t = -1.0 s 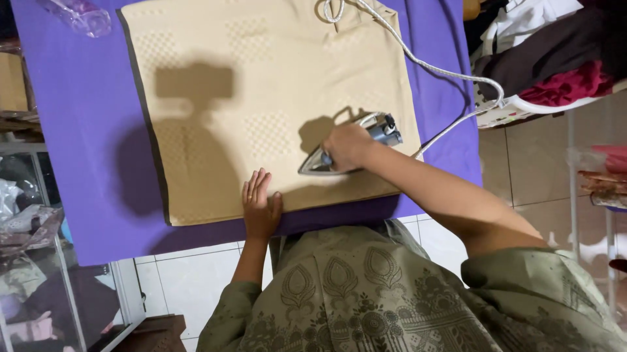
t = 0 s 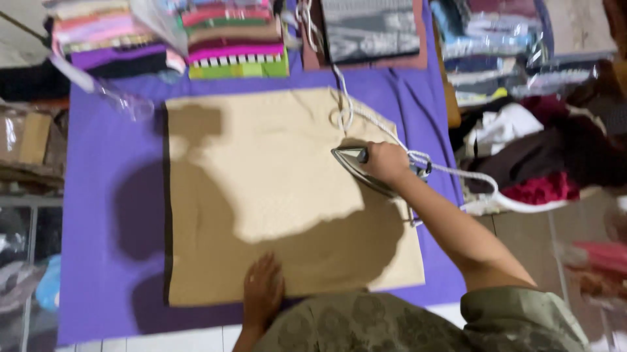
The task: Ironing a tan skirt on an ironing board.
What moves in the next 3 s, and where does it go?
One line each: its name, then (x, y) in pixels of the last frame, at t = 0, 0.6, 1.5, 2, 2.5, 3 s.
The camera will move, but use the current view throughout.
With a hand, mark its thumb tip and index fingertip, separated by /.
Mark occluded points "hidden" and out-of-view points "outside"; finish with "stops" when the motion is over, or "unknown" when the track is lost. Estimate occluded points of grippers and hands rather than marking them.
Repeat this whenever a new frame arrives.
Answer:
steam iron with white cord: (377, 168) (369, 148) (324, 118) (303, 108) (297, 125) (291, 117)
left hand: (279, 278)/(277, 264) (280, 249)/(273, 234) (263, 121)/(253, 104) (247, 109)/(234, 103) (238, 113)/(230, 115) (231, 112)/(223, 114)
right hand: (361, 163)/(369, 155) (357, 151)/(365, 141) (312, 125)/(308, 113) (284, 101)/(290, 93) (283, 129)/(286, 118) (278, 103)/(283, 100)

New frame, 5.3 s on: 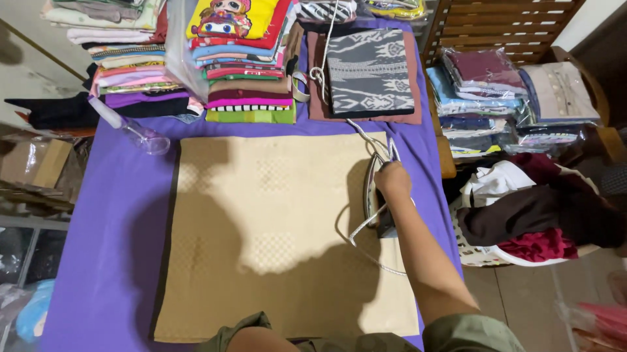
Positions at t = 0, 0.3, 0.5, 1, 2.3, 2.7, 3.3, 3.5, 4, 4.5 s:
steam iron with white cord: (382, 194) (379, 182) (382, 188) (393, 251) (399, 243) (298, 269) (109, 194) (119, 198) (128, 220) (128, 220)
right hand: (383, 174)/(392, 171) (385, 156)/(391, 157) (389, 164)/(392, 164) (393, 222)/(404, 219) (406, 218)/(412, 226) (300, 254)/(316, 242) (136, 193)/(149, 188) (138, 204)/(151, 198) (296, 259)/(303, 240) (407, 305)/(445, 308)

